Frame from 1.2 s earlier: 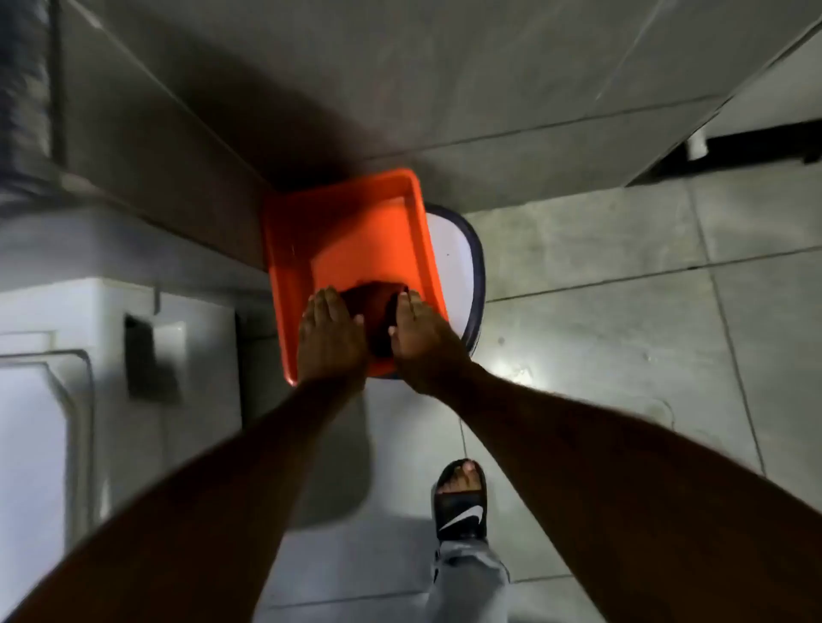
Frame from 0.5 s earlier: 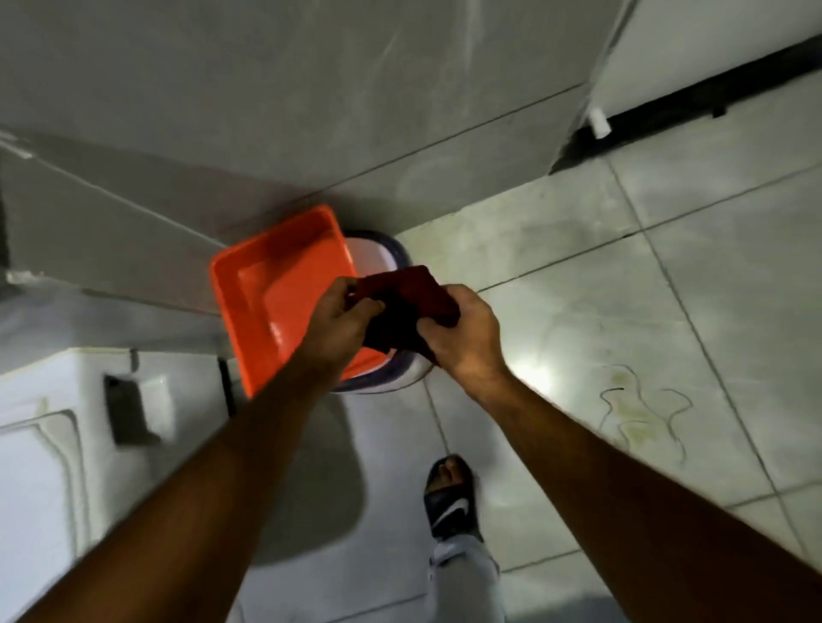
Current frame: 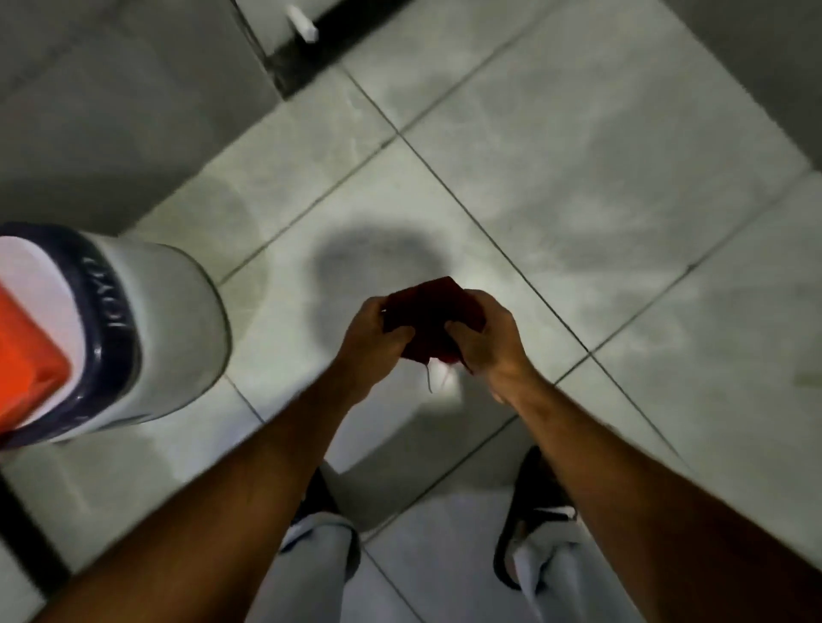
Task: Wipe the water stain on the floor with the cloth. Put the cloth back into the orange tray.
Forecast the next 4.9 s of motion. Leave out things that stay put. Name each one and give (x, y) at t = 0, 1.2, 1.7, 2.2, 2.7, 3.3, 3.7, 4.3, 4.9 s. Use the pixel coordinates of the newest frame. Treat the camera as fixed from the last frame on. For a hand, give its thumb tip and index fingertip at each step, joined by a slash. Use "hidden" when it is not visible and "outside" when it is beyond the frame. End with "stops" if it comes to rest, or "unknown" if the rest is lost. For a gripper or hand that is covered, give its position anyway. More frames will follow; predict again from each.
dark red cloth: (432, 319) (501, 278) (471, 284) (439, 298) (438, 350) (536, 353) (461, 282) (404, 410) (146, 350)
left hand: (411, 332)/(424, 310) (378, 382)/(367, 301) (377, 383)/(366, 301) (376, 382)/(367, 302) (376, 383)/(365, 304) (377, 385)/(367, 303) (375, 384)/(366, 303) (371, 373)/(341, 329) (124, 360)/(150, 335)
right hand: (455, 327)/(455, 299) (460, 277)/(484, 250) (447, 298)/(454, 259) (421, 320)/(417, 287) (438, 382)/(414, 347) (507, 373)/(529, 334) (451, 314)/(438, 274) (400, 425)/(402, 388) (109, 383)/(149, 336)

